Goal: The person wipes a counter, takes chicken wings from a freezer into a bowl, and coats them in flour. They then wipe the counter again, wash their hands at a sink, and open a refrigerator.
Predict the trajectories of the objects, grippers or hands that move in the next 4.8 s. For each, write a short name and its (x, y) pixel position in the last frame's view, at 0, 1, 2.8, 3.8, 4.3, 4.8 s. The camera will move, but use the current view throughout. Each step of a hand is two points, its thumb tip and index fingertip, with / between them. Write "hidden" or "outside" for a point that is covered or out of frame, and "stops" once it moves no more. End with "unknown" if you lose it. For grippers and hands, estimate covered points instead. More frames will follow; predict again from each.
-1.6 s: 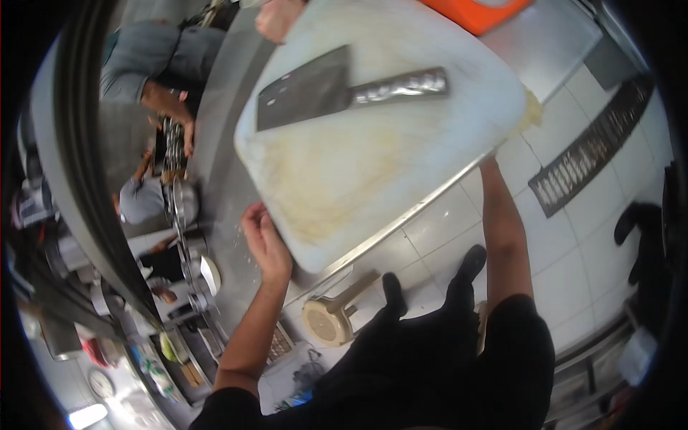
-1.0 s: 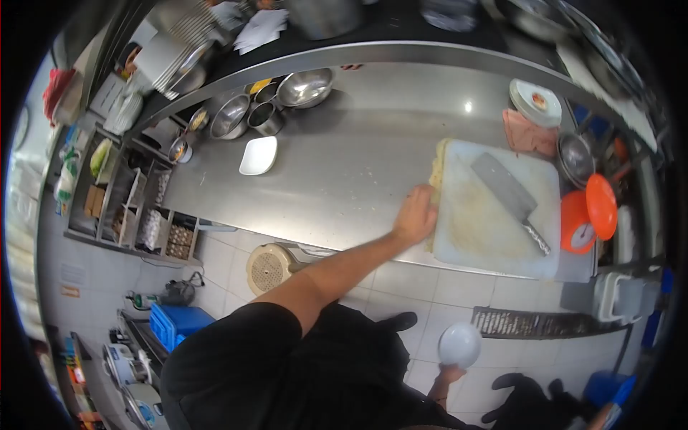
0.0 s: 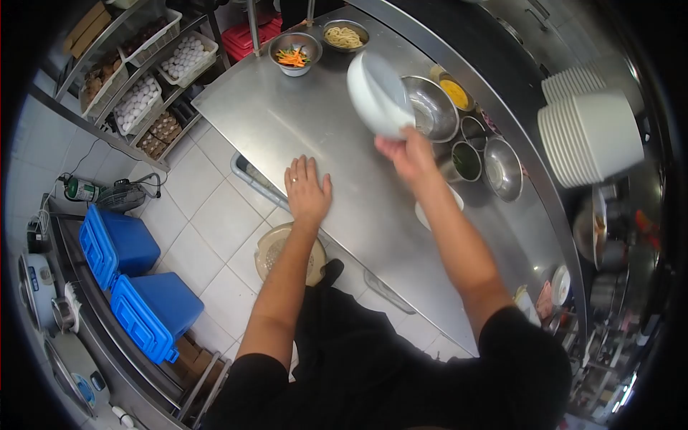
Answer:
round white bowl: (380, 95) (398, 59) stops
pink cleaning cloth: (545, 299) (545, 299) (538, 306) (496, 339) (511, 288) (513, 298)
square white dish: (435, 209) (435, 209) (435, 209) (435, 209) (435, 209) (425, 258)
left hand: (325, 176)/(310, 159) (324, 172)/(309, 152) (403, 342)/(387, 339) (396, 301)/(375, 286) (426, 222)/(402, 217) (406, 270)/(402, 258)
right hand: (402, 126)/(392, 118) (359, 63)/(362, 61) (539, 298)/(538, 296) (491, 343)/(486, 338) (511, 285)/(518, 276) (505, 303)/(510, 290)

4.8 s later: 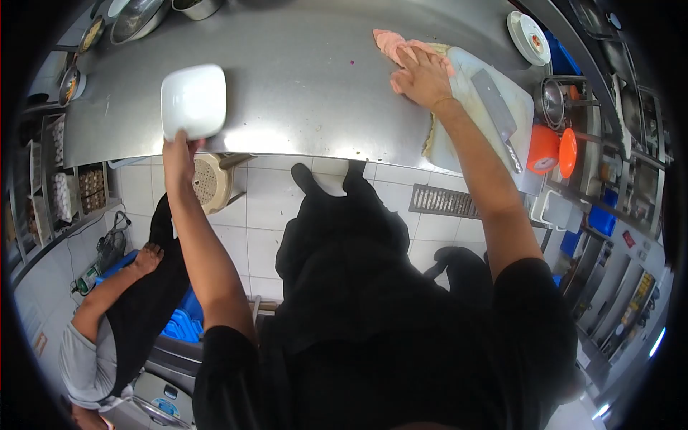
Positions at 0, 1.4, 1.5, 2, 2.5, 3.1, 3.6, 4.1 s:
pink cleaning cloth: (404, 54) (263, 196) (282, 186) (504, 56) (338, 82) (450, 13) (213, 111) (399, 10)
square white dish: (193, 102) (298, 193) (297, 187) (307, 181) (312, 177) (281, 178) (262, 178) (253, 202)
left hand: (183, 130)/(185, 121) (282, 190)/(285, 182) (282, 192)/(286, 185) (290, 197)/(292, 191) (298, 192)/(299, 183) (275, 200)/(276, 190) (262, 202)/(260, 193) (255, 221)/(253, 213)
right hand: (409, 70)/(399, 49) (288, 193)/(280, 185) (296, 174)/(289, 173) (497, 49)/(500, 48) (326, 111)/(318, 90) (440, 3)/outside (242, 129)/(233, 117) (400, 8)/outside

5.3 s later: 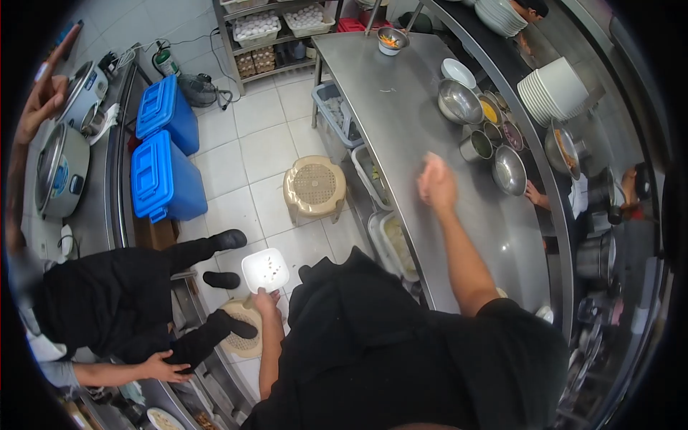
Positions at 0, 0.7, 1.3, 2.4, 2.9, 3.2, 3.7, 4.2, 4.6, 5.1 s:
pink cleaning cloth: (429, 175) (424, 109) (421, 65) (396, 101) (476, 275) (467, 261) (389, 111) (418, 56) (433, 43) (445, 45)
square white dish: (265, 271) (289, 155) (281, 101) (336, 70) (416, 141) (440, 147) stops
empty steel mixing bowl: hidden hidden hidden (443, 53) (443, 53) (443, 53) (426, 52) (352, 23) stops
left hand: (261, 287)/(259, 282) (279, 165)/(280, 163) (269, 103)/(270, 106) (320, 62)/(323, 68) (407, 125)/(405, 128) (427, 126)/(422, 129) (422, 66)/(422, 73) (336, 42)/(338, 44) (330, 34)/(331, 35) (331, 33)/(329, 32)
right hand: (432, 170)/(435, 168) (422, 107)/(427, 103) (421, 65)/(422, 64) (385, 108)/(394, 105) (469, 270)/(474, 279) (460, 259)/(464, 268) (377, 115)/(385, 115) (413, 62)/(420, 50) (438, 35)/(438, 39) (442, 47)/(444, 48)

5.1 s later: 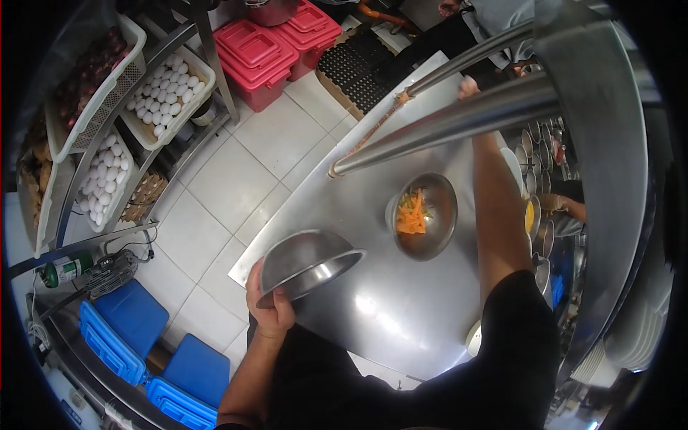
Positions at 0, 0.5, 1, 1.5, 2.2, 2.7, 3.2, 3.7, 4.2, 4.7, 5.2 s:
round white bowl: (513, 172) (513, 172) (513, 172) (513, 172) (513, 172) (513, 172) (513, 172) (503, 166) (490, 158) (472, 148) (470, 143)
pink cleaning cloth: (468, 87) (442, 173) (465, 112) (417, 109) (455, 75) (444, 247) (407, 339) (449, 379) (470, 378) hidden hidden
empty steel mixing bowl: (308, 266) (300, 272) (297, 270) (300, 269) (300, 269) (288, 260) (364, 302) (414, 323) stops
left hand: (279, 286)/(260, 260) (271, 282)/(259, 259) (267, 284)/(268, 268) (273, 285)/(253, 260) (273, 286)/(257, 261) (267, 282)/(265, 264) (330, 323)/(330, 300) (460, 333)/(451, 302) (505, 170)/(492, 151) (490, 117)/(479, 86) (459, 124)/(439, 102)
right hand: (463, 92)/(463, 92) (451, 184)/(441, 180) (459, 118)/(467, 113) (418, 137)/(417, 121) (451, 100)/(452, 93) (443, 255)/(445, 242) (408, 356)/(410, 352) (456, 383)/(460, 372) (481, 383)/(479, 373) (527, 180)/(529, 176) (493, 151)/(498, 146)

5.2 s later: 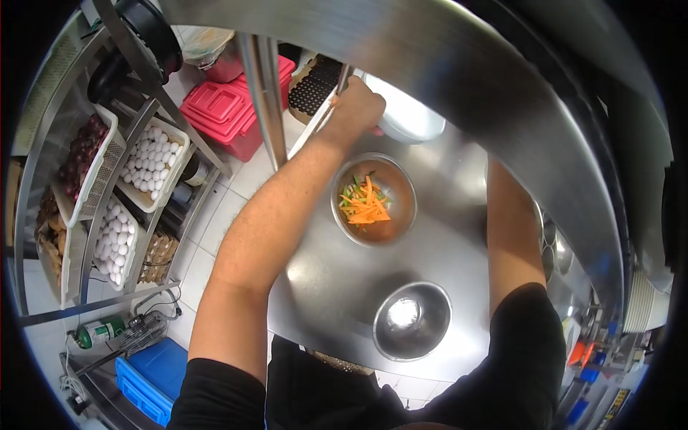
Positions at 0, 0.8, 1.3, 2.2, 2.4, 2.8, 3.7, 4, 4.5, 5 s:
round white bowl: (406, 113) (428, 126) (440, 134) stops
pink cleaning cloth: hidden (452, 290) (419, 404) (433, 295) (392, 178) (279, 256) outside outside outside outside
empty steel mixing bowl: (412, 320) (412, 320) (412, 320) (329, 301) (202, 290) (176, 308) (348, 112) (349, 116) (364, 239) (429, 343)
steel bowl of sliced carrots and vegetables: (373, 200) (373, 200) (389, 198) (461, 195) stops
left hand: (377, 97)/(358, 87) (401, 127)/(386, 120) (363, 189)/(368, 181) (289, 295)/(295, 279) (169, 284)/(176, 273) (157, 313)/(159, 311) (328, 114)/(339, 118) (341, 133)/(335, 125) (340, 262)/(342, 260) (413, 374)/(399, 359)
right hand: (456, 119)/(460, 112) (451, 303)/(452, 294) (417, 408)/(418, 404) (419, 308)/(441, 292) (383, 205)/(393, 177) (276, 263)/(272, 255) outside outside outside outside

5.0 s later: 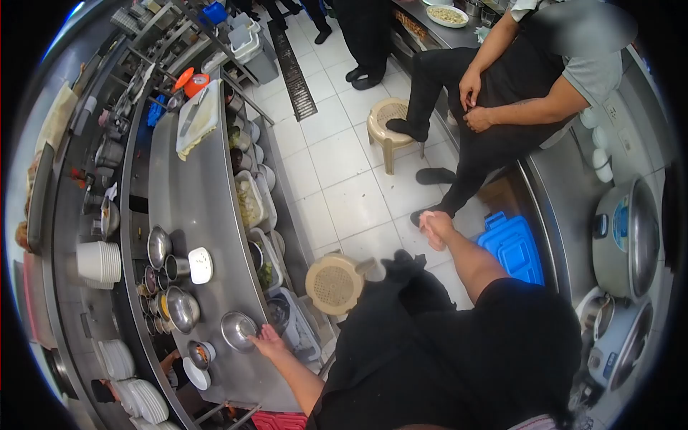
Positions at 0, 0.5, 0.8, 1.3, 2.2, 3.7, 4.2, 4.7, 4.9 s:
pink cleaning cloth: (431, 229) (449, 237) (432, 230) (435, 228) (384, 226) (267, 399) (229, 292) (231, 368) (224, 380)
empty steel mixing bowl: (239, 330) (239, 330) (239, 330) (239, 330) (239, 330) (240, 328) (241, 404) (317, 423) (335, 418)
left hand: (248, 334)/(259, 330) (354, 332)/(352, 332) (349, 335)/(348, 335) (352, 320)/(351, 321) (347, 313)/(347, 316) (235, 345)/(235, 345) (242, 414)/(236, 409) outside (339, 429)/(336, 428)
right hand: (425, 217)/(427, 224) (442, 228)/(443, 235) (425, 222)/(426, 228) (427, 224)/(433, 219) (379, 224)/(384, 219) (285, 405)/(274, 409) (237, 292)/(228, 289) (233, 379)/(229, 381) (226, 398)/(223, 401)

